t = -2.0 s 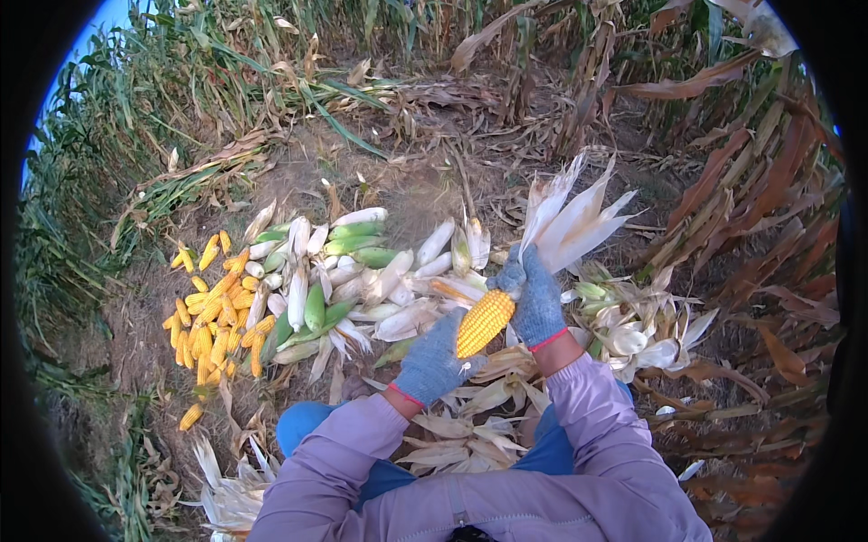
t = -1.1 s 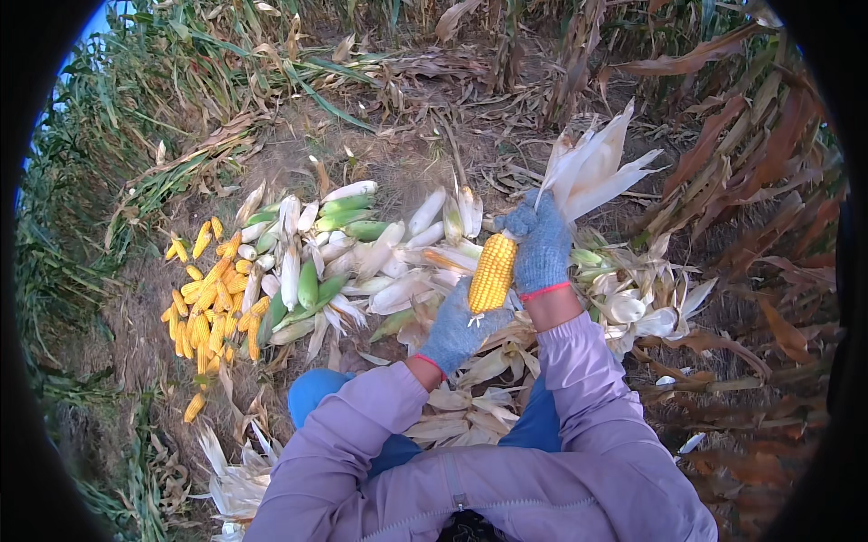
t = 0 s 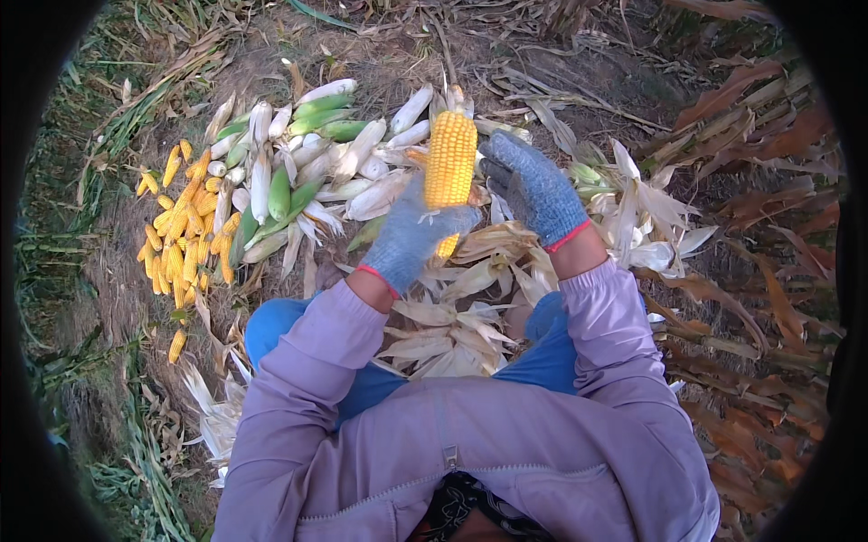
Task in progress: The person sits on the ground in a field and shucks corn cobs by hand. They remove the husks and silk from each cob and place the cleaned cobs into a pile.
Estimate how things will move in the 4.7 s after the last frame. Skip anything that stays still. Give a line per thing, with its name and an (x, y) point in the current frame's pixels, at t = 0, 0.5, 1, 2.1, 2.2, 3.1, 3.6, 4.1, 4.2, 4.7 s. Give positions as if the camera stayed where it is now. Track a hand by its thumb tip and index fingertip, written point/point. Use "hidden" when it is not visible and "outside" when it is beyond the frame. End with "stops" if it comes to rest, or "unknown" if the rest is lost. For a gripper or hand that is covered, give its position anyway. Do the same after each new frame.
yellow corn cob: (449, 176) (474, 160) (522, 159) hidden hidden hidden hidden hidden hidden hidden
large ear of corn: (368, 233) (368, 233) (368, 233) (368, 233) (368, 233) (368, 233) (377, 237) (398, 274) (387, 244) (328, 171)
left hand: (473, 210)/(460, 183) (473, 227)/(474, 229) (464, 284)/(469, 272) (420, 296)/(423, 285) (420, 295)/(422, 284) (397, 264)/(403, 244) (398, 264)/(401, 249) (342, 226)/(337, 193) (302, 188)/(286, 161) (245, 140)/(255, 130)
right hand: (515, 138)/(499, 133) (490, 138)/(466, 140) (521, 141)/(512, 148) (404, 232)/(401, 220) (403, 261)/(400, 243) (411, 216)/(411, 206) (393, 257)/(407, 238) (397, 255)/(399, 263) (402, 251)/(403, 248) (389, 240)/(387, 170)

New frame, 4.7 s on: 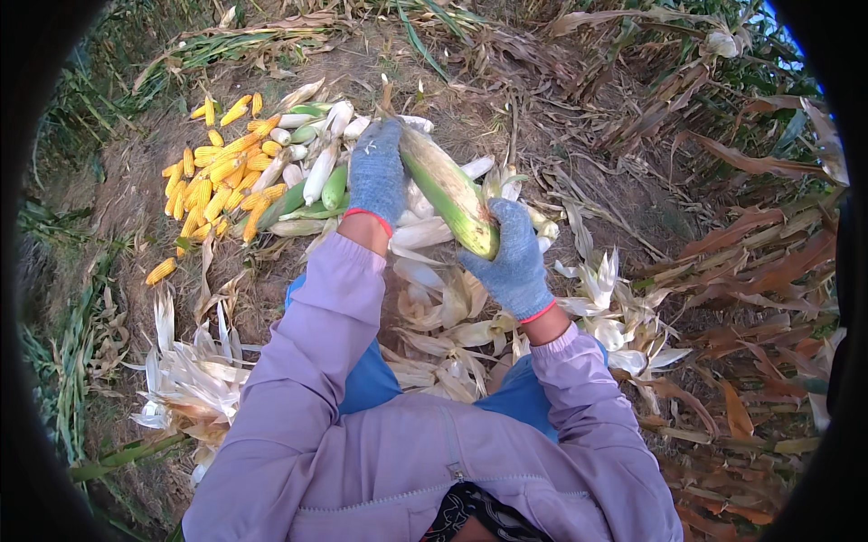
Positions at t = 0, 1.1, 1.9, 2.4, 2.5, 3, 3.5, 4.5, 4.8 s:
large ear of corn: (446, 186) (453, 190) (464, 189) (468, 200) (482, 212) (499, 206) (528, 189) (548, 207) (489, 222)
green corn husk bunch: hidden hidden hidden hidden hidden hidden (495, 183) (531, 294) (520, 306)
left hand: (401, 127)/(407, 124) (416, 150)/(419, 140) (424, 133)/(437, 130) (460, 177)/(459, 168) (476, 183)/(479, 181) (470, 185)/(468, 174) (509, 191)/(533, 195) (496, 223)/(500, 212) (485, 198)/(490, 177)
right hand: (466, 256)/(495, 204) (472, 245)/(505, 202) (481, 243)/(512, 203) (486, 233)/(516, 197) (481, 233)/(503, 199) (477, 217)/(480, 212) (567, 203)/(531, 183) (540, 198)/(562, 186) (473, 238)/(496, 201)

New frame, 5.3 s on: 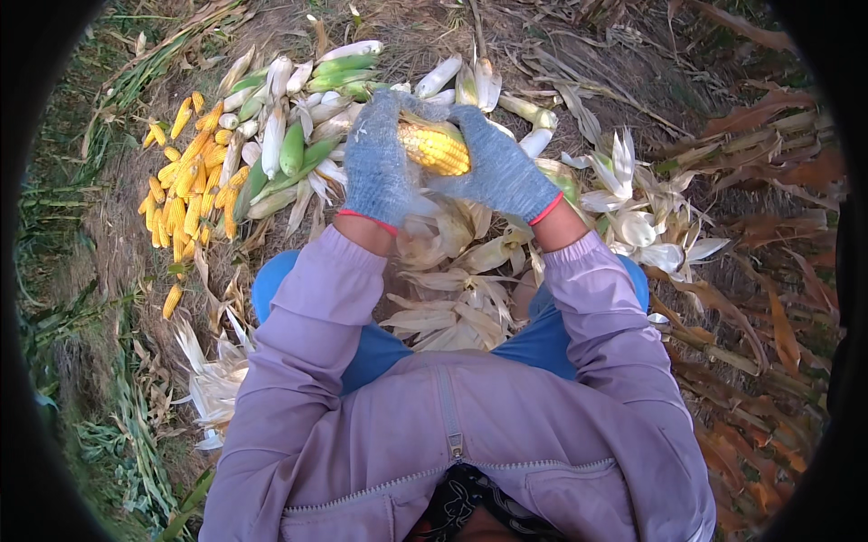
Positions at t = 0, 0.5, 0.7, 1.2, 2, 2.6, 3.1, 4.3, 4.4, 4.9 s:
large ear of corn: (437, 149) (456, 123) (472, 100) (542, 107) (456, 143) (446, 151) (383, 113) (395, 122) (397, 121) (511, 210)
green corn husk bunch: (553, 183) (412, 124) (425, 128) (471, 151) (438, 258) (448, 265) (427, 213) (430, 236) (430, 237) (421, 203)
left hand: (383, 99)/(402, 94) (411, 118)/(400, 96) (397, 102)/(405, 89) (389, 114)/(408, 109) (470, 113)/(461, 92) (421, 94)/(439, 94) (286, 79)/(343, 63) (283, 89)/(355, 62) (290, 86)/(366, 61) (528, 227)/(534, 175)
right hand: (432, 179)/(447, 115) (439, 144)/(464, 104) (468, 114)/(471, 99) (604, 83)/(574, 69) (461, 140)/(469, 102) (452, 135)/(470, 118) (482, 144)/(481, 140) (428, 202)/(445, 131) (428, 202)/(447, 131) (435, 234)/(434, 194)

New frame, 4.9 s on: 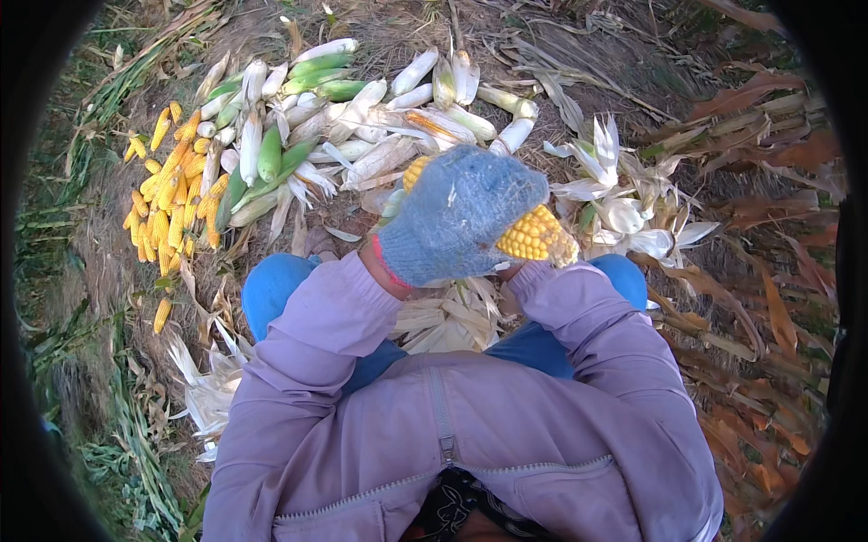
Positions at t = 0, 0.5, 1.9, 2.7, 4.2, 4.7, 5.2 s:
large ear of corn: (488, 210) (342, 134) (403, 130) (520, 75) (436, 99) (477, 121) (454, 120)
green corn husk bunch: (396, 206) (528, 120) (574, 112) stops
left hand: (507, 226)/(511, 172) (290, 78)/(309, 75) (424, 110)/(406, 75) (267, 99)/(274, 72) (254, 79)/(281, 62) (341, 78)/(350, 75) (368, 86)/(375, 74)
right hand: (413, 235)/(411, 194) (548, 121)/(577, 75) (417, 219)/(412, 162) (523, 90)/(521, 86) (479, 113)/(438, 115) (543, 150)/(481, 134) (520, 167)/(478, 129)

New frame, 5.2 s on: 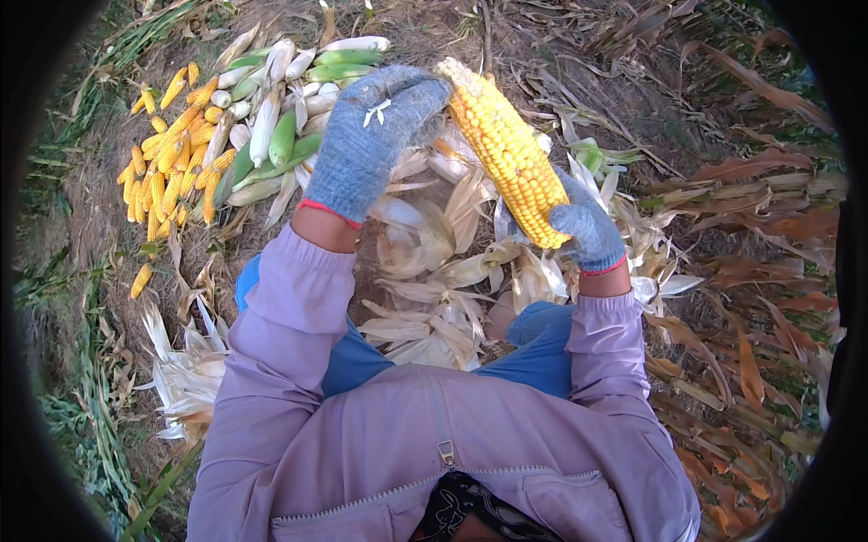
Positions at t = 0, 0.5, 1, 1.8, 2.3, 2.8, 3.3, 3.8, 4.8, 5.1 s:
large ear of corn: (506, 154) (498, 156) (501, 162) (510, 156) (508, 165) (512, 166) (538, 156) (540, 161) (458, 165) (465, 176)
left hand: (436, 103)/(442, 91) (410, 135)/(425, 115) (411, 133)/(429, 116) (429, 107)/(431, 92) (425, 122)/(432, 105) (406, 126)/(425, 102) (448, 179)/(458, 163) (441, 163)/(440, 133) (470, 143)/(441, 105) (440, 108)/(434, 93)
right hand: (557, 213)/(516, 163) (529, 228)/(523, 157) (540, 229)/(520, 163) (562, 224)/(512, 176) (569, 222)/(514, 180) (576, 208)/(509, 183) (597, 207)/(545, 168) (592, 206)/(539, 173) (465, 232)/(485, 167) (471, 238)/(480, 181)

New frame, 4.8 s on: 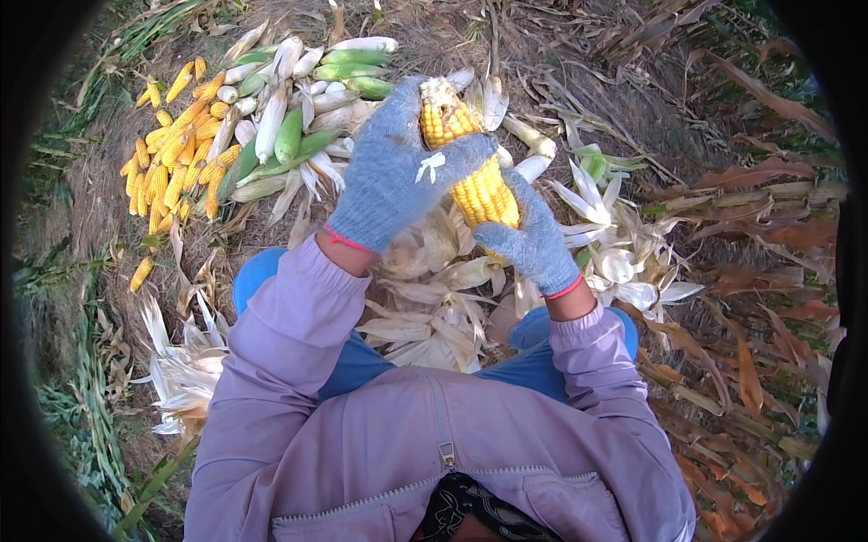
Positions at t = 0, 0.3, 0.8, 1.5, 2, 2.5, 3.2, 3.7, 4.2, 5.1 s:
large ear of corn: (469, 165) (475, 176) (497, 182) (438, 166) (474, 178) (477, 176) (572, 139) (449, 176) (414, 124) (443, 168)
left hand: (483, 143)/(454, 105) (455, 107)/(448, 92) (435, 100)/(433, 77) (423, 99)/(419, 92) (462, 105)/(472, 107) (439, 116)/(437, 89) (470, 218)/(466, 193) (443, 121)/(449, 114) (395, 75)/(390, 60) (398, 101)/(404, 96)
right hand: (474, 232)/(494, 169) (479, 238)/(488, 182) (545, 213)/(479, 204) (445, 237)/(480, 167) (525, 204)/(459, 199) (507, 220)/(457, 200) (592, 163)/(546, 143) (461, 222)/(463, 181) (462, 217)/(451, 226) (489, 193)/(460, 183)

